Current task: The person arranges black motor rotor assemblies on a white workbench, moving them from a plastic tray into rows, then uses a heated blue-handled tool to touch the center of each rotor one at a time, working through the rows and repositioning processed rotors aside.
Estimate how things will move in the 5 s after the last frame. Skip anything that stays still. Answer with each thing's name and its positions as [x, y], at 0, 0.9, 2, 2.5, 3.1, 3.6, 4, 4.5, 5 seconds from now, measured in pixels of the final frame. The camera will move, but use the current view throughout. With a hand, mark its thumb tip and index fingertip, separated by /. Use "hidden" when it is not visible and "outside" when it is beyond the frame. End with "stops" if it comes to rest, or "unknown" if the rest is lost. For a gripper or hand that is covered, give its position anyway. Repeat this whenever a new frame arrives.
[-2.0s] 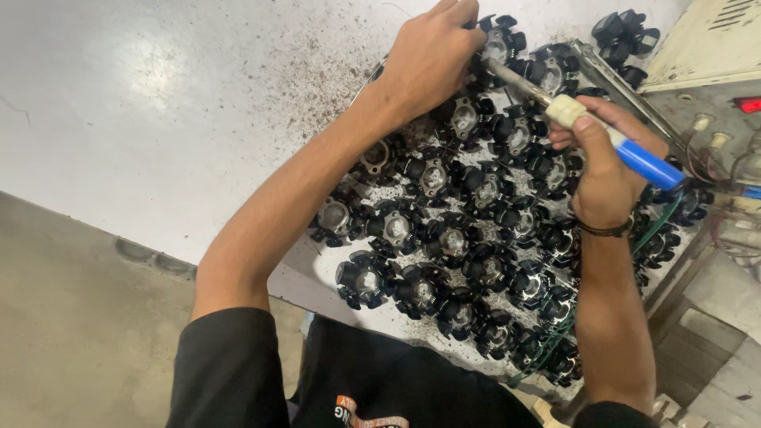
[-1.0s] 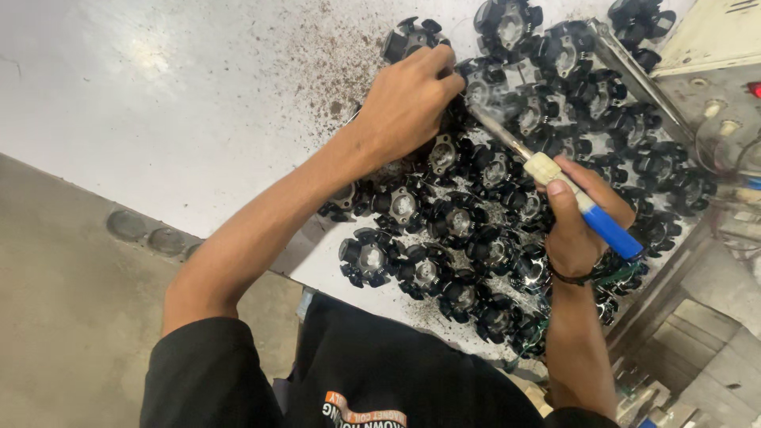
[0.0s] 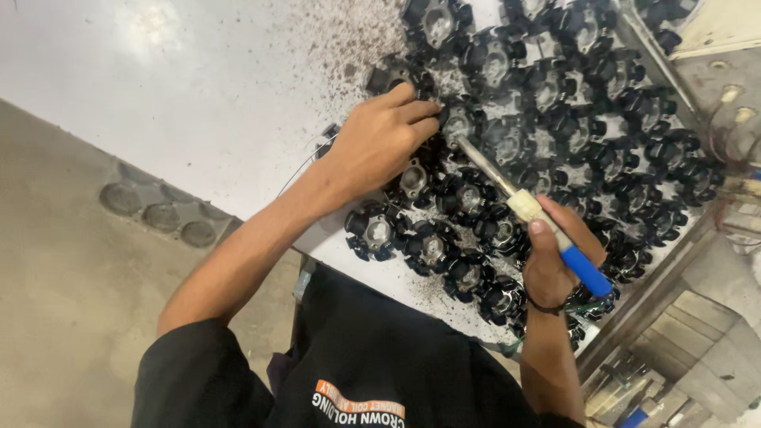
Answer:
blue-handled soldering iron: [537, 218] [541, 217] [497, 270] [491, 274] [483, 294] [459, 322] [446, 335] [482, 261] [461, 242]
thin solder wire: [312, 158] [326, 166] [289, 213] [292, 215] [278, 233] [266, 248] [269, 250] [226, 230] [244, 210]
left hand: [412, 139]/[428, 126] [427, 145]/[436, 130] [378, 201]/[395, 179] [386, 207]/[398, 188] [349, 245]/[366, 229] [350, 255]/[361, 242] [351, 259]/[368, 242] [298, 191]/[312, 166] [339, 181]/[338, 166]
right hand: [538, 219]/[545, 197] [537, 213]/[547, 195] [500, 277]/[511, 254] [485, 273]/[499, 247] [491, 301]/[500, 273] [461, 331]/[471, 305] [442, 336]/[454, 313] [494, 285]/[503, 253] [465, 263]/[478, 232]

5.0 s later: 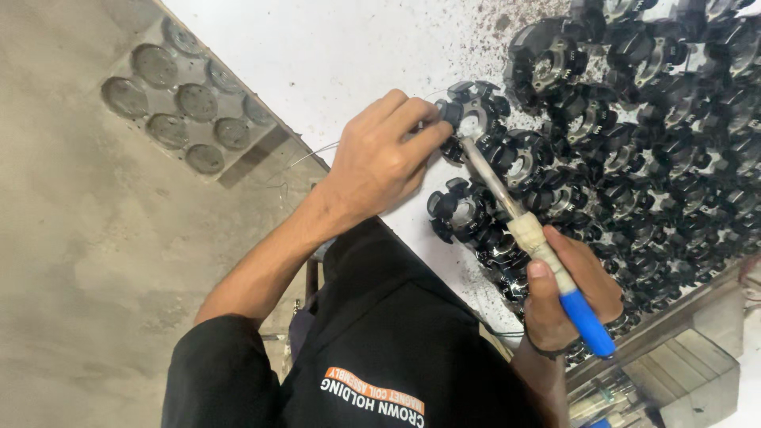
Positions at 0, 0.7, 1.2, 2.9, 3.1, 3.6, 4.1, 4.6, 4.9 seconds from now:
blue-handled soldering iron: [535, 243] [555, 244] [646, 172] [707, 107] [691, 105] [712, 92] [727, 101] outside outside
thin solder wire: [319, 151] [315, 146] [353, 70] [373, 25] [371, 33] [375, 45] [370, 35] hidden hidden
left hand: [430, 145]/[442, 129] [440, 145]/[449, 129] [524, 29]/outside outside outside outside outside outside [532, 141]/[549, 140]
right hand: [537, 265]/[555, 236] [553, 238]/[574, 207] [654, 204]/[678, 172] [720, 127]/[745, 99] [699, 123]/[720, 97] [726, 92]/[735, 73] [758, 107]/[750, 87] outside outside

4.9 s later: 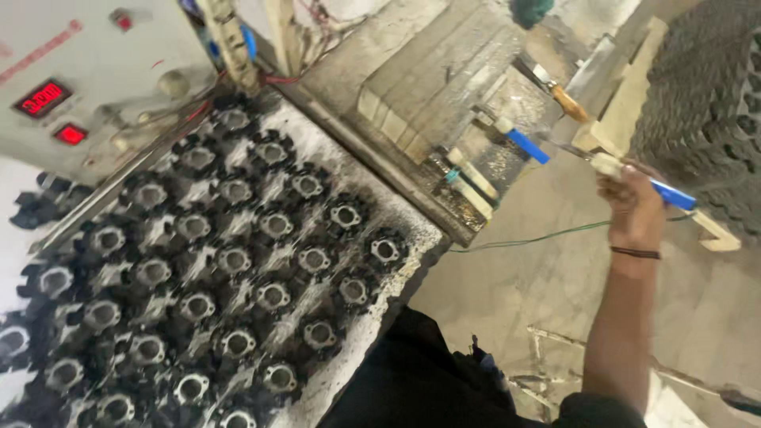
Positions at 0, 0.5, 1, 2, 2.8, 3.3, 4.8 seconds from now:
blue-handled soldering iron: [621, 172] [491, 144] [491, 144] [491, 144] hidden hidden hidden
cream-handled soldering iron: [465, 168] [465, 168] [468, 169] [364, 305] [179, 410] [201, 415] [173, 416]
left hand: [180, 368]/[179, 348] [352, 373]/[356, 376] [372, 356]/[379, 351] [367, 340]/[373, 331] outside outside outside
right hand: [626, 174]/[621, 163] [458, 189]/[462, 180] [474, 171]/[480, 173] [399, 304]/[389, 293] [207, 377]/[196, 376] [223, 387]/[212, 383] [203, 374]/[182, 379]

